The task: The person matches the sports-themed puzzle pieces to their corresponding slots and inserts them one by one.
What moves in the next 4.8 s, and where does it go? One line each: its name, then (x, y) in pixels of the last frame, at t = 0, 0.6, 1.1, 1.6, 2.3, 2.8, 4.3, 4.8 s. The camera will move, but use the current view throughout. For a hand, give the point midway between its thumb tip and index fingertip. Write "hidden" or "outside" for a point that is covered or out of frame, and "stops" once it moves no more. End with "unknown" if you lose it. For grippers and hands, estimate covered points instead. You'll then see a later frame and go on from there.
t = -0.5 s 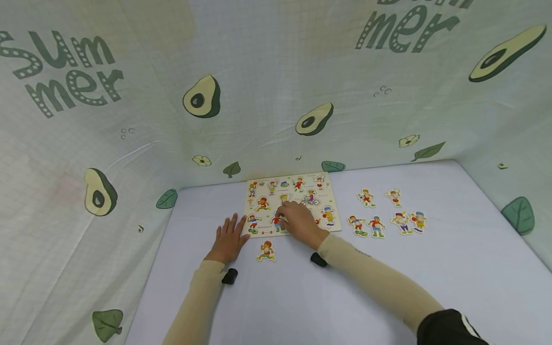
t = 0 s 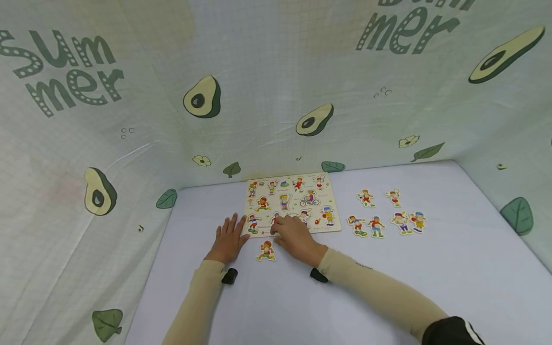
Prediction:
running child puzzle piece: (267, 251) (267, 251) (265, 252) (265, 250) (266, 232) (267, 215) (262, 204) (261, 204)
right hand: (273, 241) (267, 255) (266, 257) (266, 254) (266, 233) (267, 217) (261, 203) (261, 203)

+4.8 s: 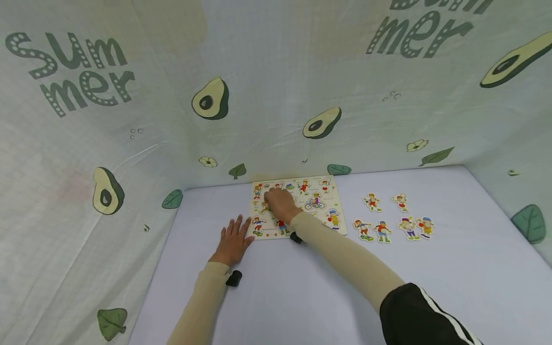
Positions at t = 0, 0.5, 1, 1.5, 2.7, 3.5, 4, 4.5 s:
skateboarding child puzzle piece: (363, 230) (363, 230) hidden hidden (363, 230) (349, 227) (331, 231) (316, 234)
right hand: (267, 205) (292, 208) (329, 216) (359, 224) (365, 231) (350, 228) (332, 232) (314, 236)

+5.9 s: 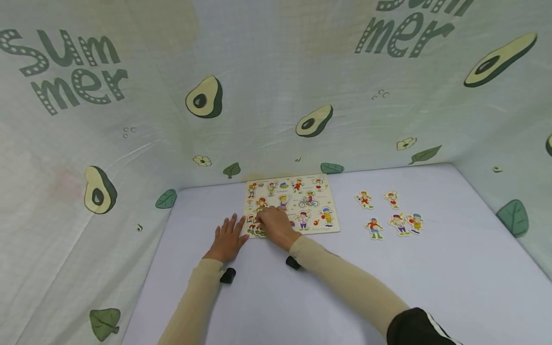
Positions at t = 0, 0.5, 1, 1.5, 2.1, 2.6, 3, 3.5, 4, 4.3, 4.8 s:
right hand: (257, 225) (254, 225) (251, 225) (252, 223) (275, 221) (308, 222) (338, 223) (367, 227) (378, 231) stops

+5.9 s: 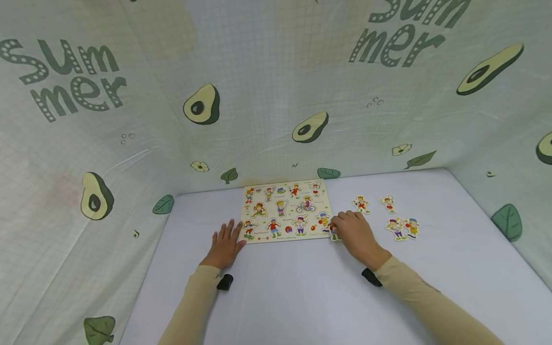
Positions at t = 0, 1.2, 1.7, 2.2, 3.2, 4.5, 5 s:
skater puzzle piece with red shirt and blue trousers: (334, 229) (285, 228) (275, 227) stops
right hand: (337, 231) (285, 231) (277, 228) (274, 229) (281, 228) (369, 228) (393, 231)

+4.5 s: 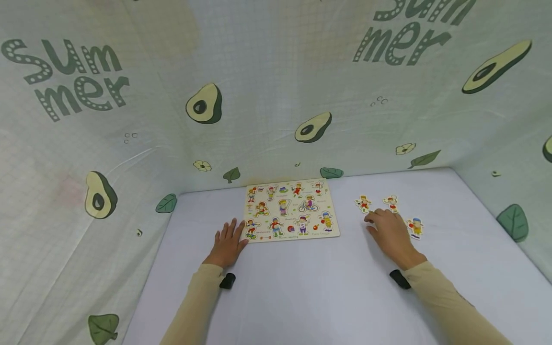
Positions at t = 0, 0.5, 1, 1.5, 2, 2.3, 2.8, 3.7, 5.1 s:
ball player puzzle piece with purple cap: (398, 229) (398, 229) (398, 229) (398, 229) (388, 228) (376, 227) (346, 227) (309, 223) (302, 223)
right hand: (372, 228) (397, 232) (404, 233) (403, 231) (394, 228) (380, 226) (347, 225) (313, 224) (301, 225)

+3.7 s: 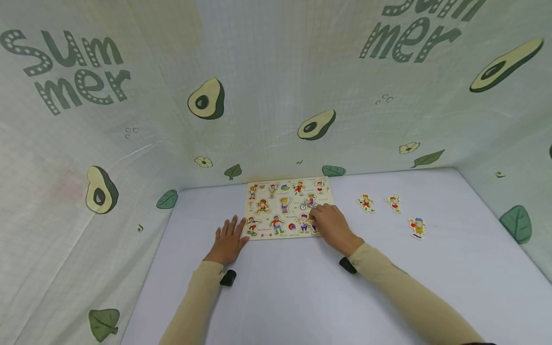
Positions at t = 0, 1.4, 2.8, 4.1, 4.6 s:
right hand: (314, 223) (303, 223) (374, 222) (426, 233) (425, 231)

